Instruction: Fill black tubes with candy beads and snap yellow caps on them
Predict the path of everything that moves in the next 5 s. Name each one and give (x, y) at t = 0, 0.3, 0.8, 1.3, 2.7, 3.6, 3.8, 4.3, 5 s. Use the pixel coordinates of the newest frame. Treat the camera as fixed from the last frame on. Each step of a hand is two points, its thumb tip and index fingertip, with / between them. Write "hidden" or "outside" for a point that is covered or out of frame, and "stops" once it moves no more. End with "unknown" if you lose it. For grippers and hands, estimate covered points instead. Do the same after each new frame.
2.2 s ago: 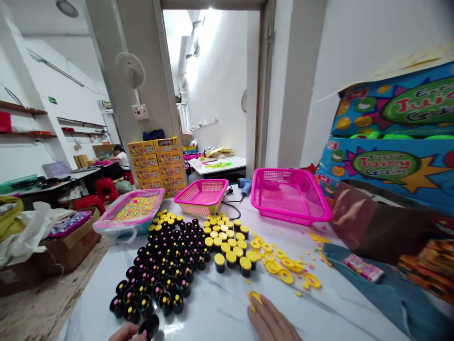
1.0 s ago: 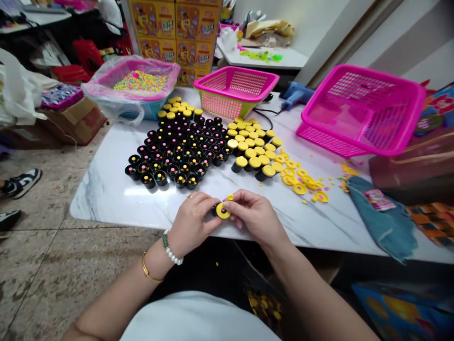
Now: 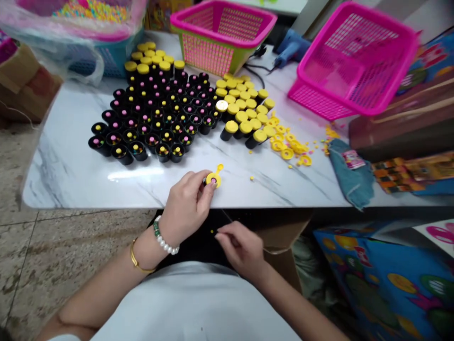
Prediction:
black candy tube: (211, 183) (219, 179) (219, 177) (211, 167) (223, 184) (227, 182) (228, 181) (228, 182) (218, 178)
yellow flip cap: (214, 180) (226, 175) (225, 170) (214, 156) (233, 181) (236, 177) (238, 176) (237, 177) (225, 173)
left hand: (213, 184)/(214, 176) (214, 180)/(218, 173) (215, 182)/(222, 169) (212, 180)/(219, 169) (217, 185)/(215, 174) stops
right hand: (217, 232)/(217, 230) (215, 236)/(213, 241) (256, 158)/(250, 148) (256, 161)/(253, 163) (331, 135)/(319, 142) (299, 143)/(291, 144) (293, 144)/(286, 145) (321, 135)/(311, 139) (299, 150)/(303, 154)

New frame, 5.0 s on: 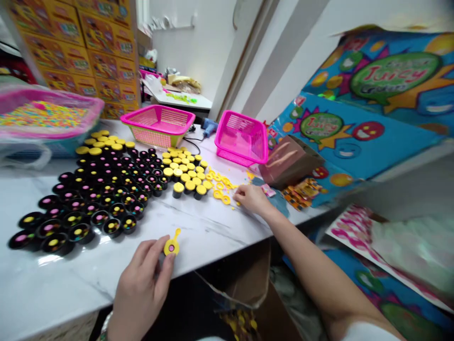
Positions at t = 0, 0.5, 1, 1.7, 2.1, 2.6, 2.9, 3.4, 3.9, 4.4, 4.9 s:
black candy tube: (170, 251) (174, 251) (161, 261) (170, 259) (168, 258) (194, 201) (184, 205) stops
yellow flip cap: (172, 248) (176, 246) (160, 259) (168, 259) (168, 255) (196, 197) (184, 201) stops
black candy tube: (129, 225) (129, 225) (129, 225) (129, 225) (129, 225) (129, 225) (129, 225) (132, 226) (146, 235) (164, 250) (166, 250)
yellow flip cap: hidden hidden hidden hidden hidden hidden hidden (227, 202) (200, 237) (166, 246) (169, 245)
left hand: (172, 258)/(172, 241) (186, 258)/(176, 235) (175, 259)/(172, 242) (177, 262)/(179, 247) (177, 260)/(176, 254) (175, 256)/(169, 245) (170, 260)/(167, 253) (135, 235)/(127, 224) (141, 240)/(141, 230) (164, 252)/(165, 244) (165, 253)/(165, 250)
right hand: (238, 200)/(241, 203) (126, 174)/(127, 175) (85, 150)/(84, 146) (181, 242)/(176, 235) (174, 249)/(176, 236) (194, 207)/(199, 193) (201, 208)/(202, 206) (224, 205)/(232, 209) (197, 240)/(198, 235) (156, 240)/(163, 239) (151, 240)/(164, 240)

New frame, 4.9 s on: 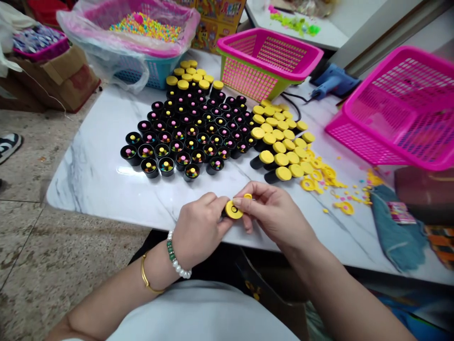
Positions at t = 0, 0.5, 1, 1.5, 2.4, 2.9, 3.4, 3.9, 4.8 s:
black candy tube: (226, 210) (227, 210) (230, 207) (223, 209) (269, 177) stops
yellow flip cap: (234, 208) (233, 210) (233, 205) (229, 207) (278, 173) stops
black candy tube: (192, 173) (192, 173) (192, 173) (192, 173) (192, 173) (189, 169) (215, 203) (212, 208) (214, 208)
yellow flip cap: hidden hidden hidden hidden (322, 183) (257, 213) (236, 221) (218, 206) (220, 211)
left hand: (231, 215)/(230, 212) (242, 221)/(242, 226) (235, 218)/(235, 201) (229, 217)/(229, 213) (236, 220)/(234, 197) (190, 186)/(190, 174) (213, 213)/(217, 208) (215, 213)/(217, 206) (219, 196)/(216, 208)
right hand: (232, 199)/(239, 204) (236, 201)/(240, 205) (253, 195)/(246, 201) (228, 209)/(232, 201) (309, 180)/(314, 190) (250, 239)/(260, 212) (241, 219)/(230, 224) (217, 203)/(219, 200) (219, 198)/(226, 198)

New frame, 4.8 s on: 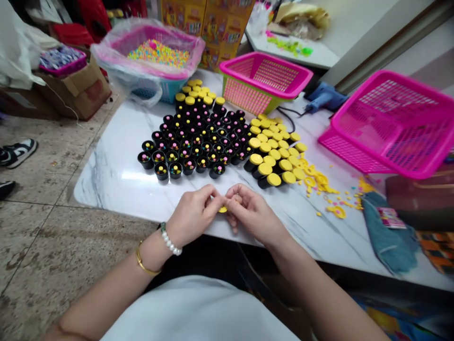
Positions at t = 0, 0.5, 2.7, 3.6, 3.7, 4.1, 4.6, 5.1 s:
black candy tube: (217, 206) (215, 203) (251, 175) stops
yellow flip cap: (223, 207) (220, 202) (258, 171) stops
black candy tube: (162, 171) (162, 171) (154, 172) (229, 198) (227, 197) (227, 207) (222, 207) (223, 204)
yellow flip cap: hidden hidden hidden (358, 206) (364, 198) (248, 211) (228, 206) (230, 203)
left hand: (222, 194)/(219, 205) (224, 209)/(225, 201) (165, 179)/(151, 168) (230, 206)/(225, 190) (228, 206)/(226, 192) (227, 212)/(224, 205) stops
right hand: (222, 196)/(228, 196) (227, 204)/(227, 196) (331, 212)/(331, 208) (356, 203)/(355, 206) (369, 202)/(363, 204) (254, 212)/(243, 198) (227, 203)/(223, 196) (229, 201)/(226, 202)

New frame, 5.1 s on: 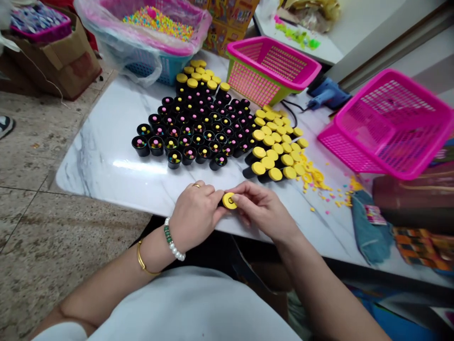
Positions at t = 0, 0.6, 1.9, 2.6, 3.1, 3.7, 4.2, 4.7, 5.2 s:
black candy tube: (223, 202) (222, 204) (222, 206) (220, 207) (217, 207) (216, 198) (209, 198) (212, 205) (247, 203)
yellow flip cap: (230, 201) (230, 203) (230, 205) (227, 206) (224, 206) (224, 208) (214, 197) (217, 203) (258, 203)
left hand: (228, 212)/(222, 205) (225, 213)/(220, 205) (226, 212)/(219, 208) (225, 212)/(219, 206) (230, 218)/(228, 202) (228, 217)/(230, 203) (214, 207)/(220, 194) (216, 213)/(217, 215) (200, 201)/(196, 186)
right hand: (230, 199)/(226, 200) (234, 199)/(229, 198) (233, 199)/(234, 197) (229, 200)/(230, 200) (227, 205)/(229, 203) (245, 205)/(235, 209) (223, 190)/(224, 190) (210, 206)/(222, 199) (247, 201)/(257, 201)

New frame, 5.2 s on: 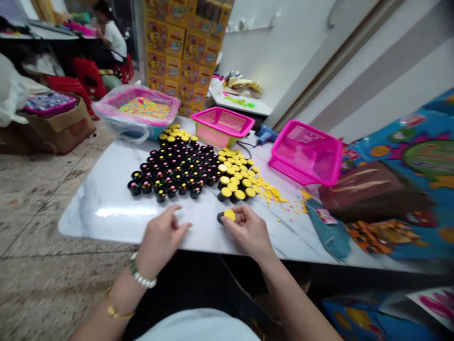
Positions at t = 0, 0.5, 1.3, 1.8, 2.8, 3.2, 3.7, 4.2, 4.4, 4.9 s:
black candy tube: (223, 218) (238, 205) stops
yellow flip cap: (229, 216) (242, 201) stops
black candy tube: (161, 195) (160, 191) (203, 214) (208, 218) (208, 219) (207, 218) (205, 219) (207, 220) (243, 218) (248, 203)
yellow flip cap: hidden hidden hidden (223, 220) (213, 216) (211, 215) (208, 216) (209, 215) (250, 215) (251, 199)
left hand: (184, 221)/(180, 209) (165, 195)/(154, 190) (206, 219)/(201, 206) (210, 223)/(208, 211) (208, 223)/(206, 219) (209, 223)/(210, 212) (208, 223)/(211, 215) (206, 224)/(210, 218) (206, 224)/(206, 212) (165, 207)/(160, 200)
right hand: (220, 215)/(229, 215) (265, 194)/(265, 192) unknown

